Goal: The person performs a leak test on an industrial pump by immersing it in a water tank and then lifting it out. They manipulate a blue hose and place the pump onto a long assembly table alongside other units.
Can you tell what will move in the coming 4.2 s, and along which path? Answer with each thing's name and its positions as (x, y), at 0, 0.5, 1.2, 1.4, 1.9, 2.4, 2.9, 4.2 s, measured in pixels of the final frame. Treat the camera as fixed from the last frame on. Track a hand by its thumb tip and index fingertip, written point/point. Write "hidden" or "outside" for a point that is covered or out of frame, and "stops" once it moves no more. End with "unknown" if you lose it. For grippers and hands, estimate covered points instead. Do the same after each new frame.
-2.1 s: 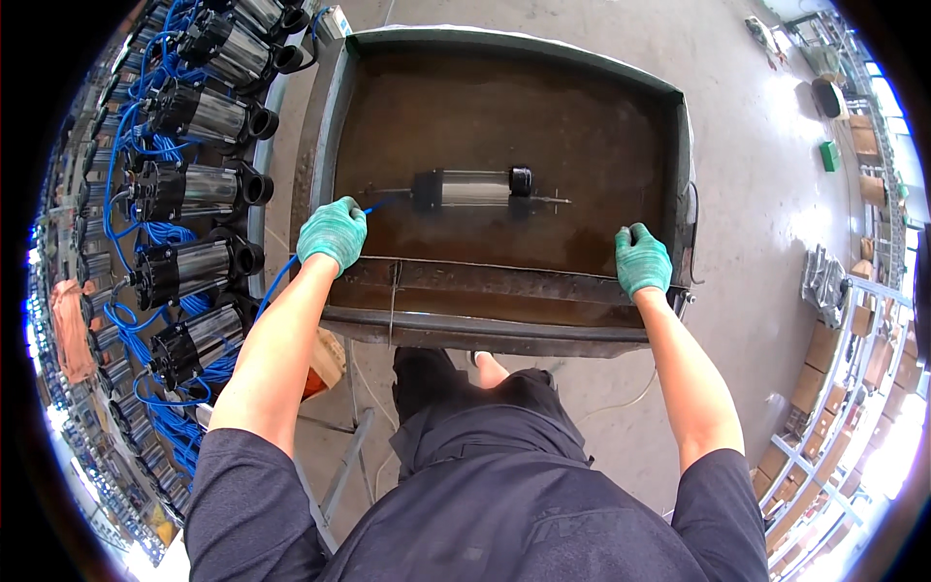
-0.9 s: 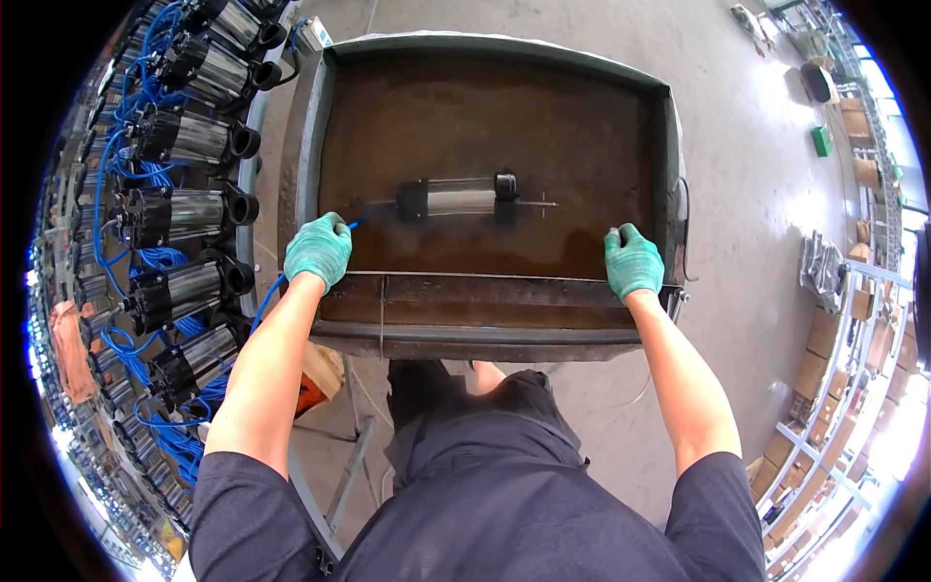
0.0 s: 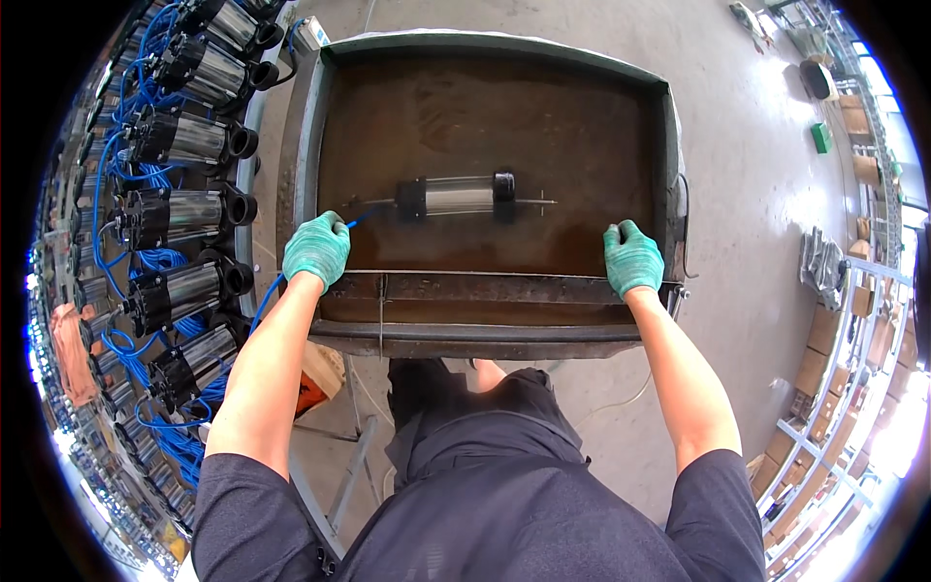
steel and black submersible pump: (455, 195) (455, 195) (455, 195) (455, 195) (496, 188) (497, 207) (481, 222) (471, 219)
blue pump cable: (268, 297) (268, 296) (268, 298) (273, 288) (291, 275) (313, 260) (340, 243) (323, 248)
left hand: (338, 223)/(336, 226) (339, 223)/(336, 226) (340, 223)/(337, 220) (345, 214)/(344, 207) (490, 180)/(489, 180) (485, 191)/(472, 189) (456, 213)/(442, 210) (450, 215)/(438, 216)

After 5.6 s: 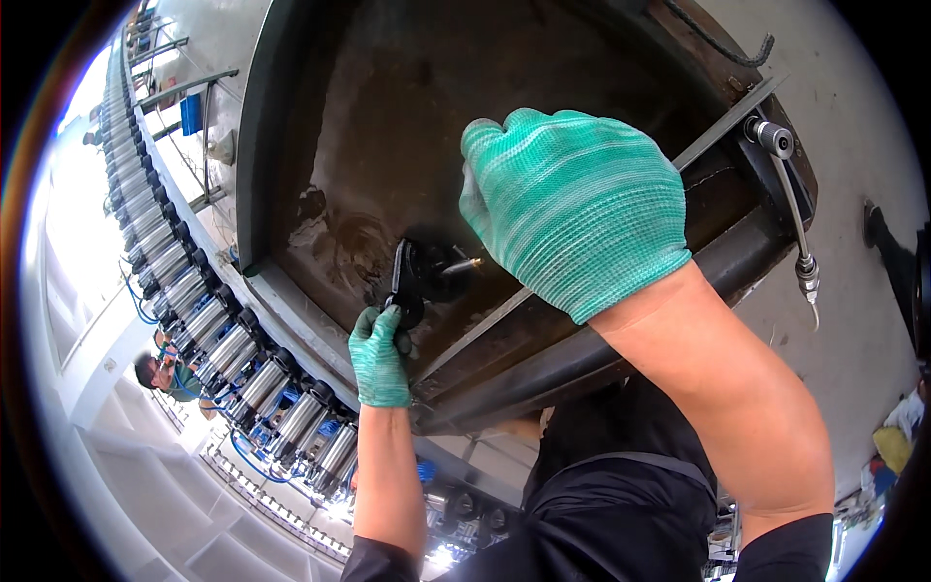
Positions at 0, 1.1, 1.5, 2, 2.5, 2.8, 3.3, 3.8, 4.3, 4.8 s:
steel and black submersible pump: (419, 276) (369, 335) (358, 472) (461, 409) (481, 382) (500, 360) (498, 354) (498, 346) (493, 353) (492, 365)
blue pump cable: hidden (370, 425) (334, 482) (353, 466) (361, 431) (365, 417) (369, 416) (371, 414) (369, 418) (369, 421)
metal air valve tube: hidden hidden (326, 504) (413, 448) (430, 403) (445, 376) (445, 377) (442, 381) (439, 393) (436, 401)
left hand: (393, 307)/(391, 314) (343, 374)/(348, 406) (368, 500)/(379, 521) (524, 453)/(504, 451) (416, 417)/(414, 399) (415, 378)/(434, 382) (425, 388)/(439, 378) (420, 386)/(432, 380) (421, 399)/(433, 396) (413, 401)/(428, 399)
right hand: (495, 163)/(512, 164) (431, 200)/(489, 181) (417, 410)/(444, 372) (564, 312)/(574, 321) (577, 340)/(586, 330) (594, 339)/(584, 323) (608, 336)/(574, 287) (586, 303)/(606, 282) (597, 282)/(581, 258) (603, 314)/(572, 273)

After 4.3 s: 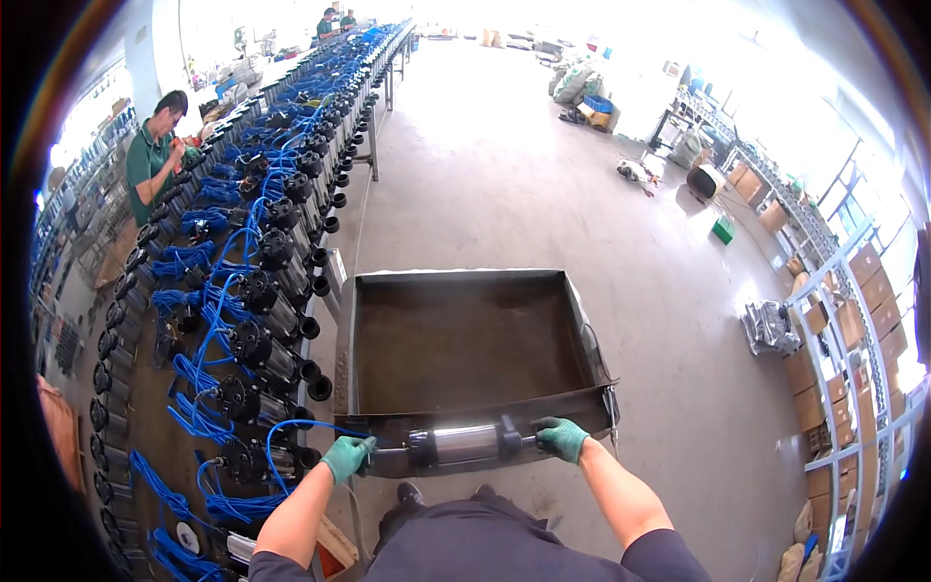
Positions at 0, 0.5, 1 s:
steel and black submersible pump: (464, 444) (468, 444) (483, 439)
metal air valve tube: (388, 451) (390, 451) (377, 430)
left hand: (375, 444)/(374, 453) (376, 438)/(379, 448) (355, 429)/(357, 428)

